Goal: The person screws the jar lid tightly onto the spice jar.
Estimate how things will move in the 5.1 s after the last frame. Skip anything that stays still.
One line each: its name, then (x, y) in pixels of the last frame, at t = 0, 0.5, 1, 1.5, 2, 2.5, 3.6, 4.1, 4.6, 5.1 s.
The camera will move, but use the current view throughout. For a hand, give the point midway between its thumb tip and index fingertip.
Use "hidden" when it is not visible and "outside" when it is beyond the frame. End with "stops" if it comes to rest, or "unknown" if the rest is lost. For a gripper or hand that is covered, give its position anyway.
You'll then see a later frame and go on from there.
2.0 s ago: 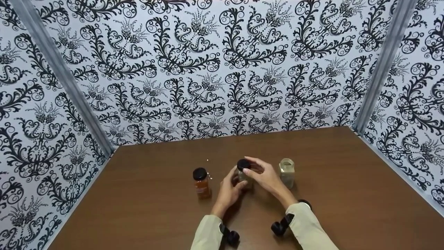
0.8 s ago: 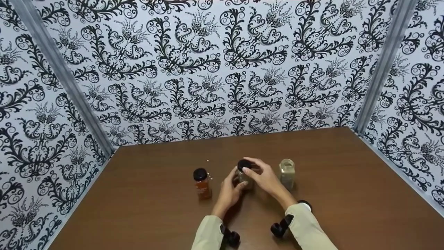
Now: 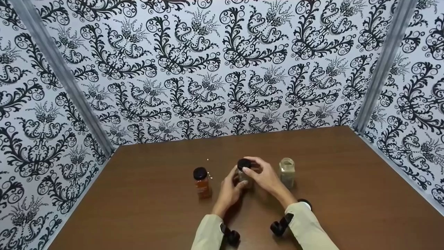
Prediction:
black jar lid: (305, 205) (305, 205) (305, 205) (305, 205) (305, 205) (305, 205) (305, 205) (305, 205) (303, 205) (300, 194)
left hand: (245, 175) (245, 174) (244, 174) (245, 174) (239, 171) (245, 160) (281, 172) (286, 173) (289, 175) (288, 177)
right hand: (245, 165) (243, 165) (243, 165) (244, 165) (251, 162) (268, 158) (303, 171) (296, 193) (296, 208) (295, 199)

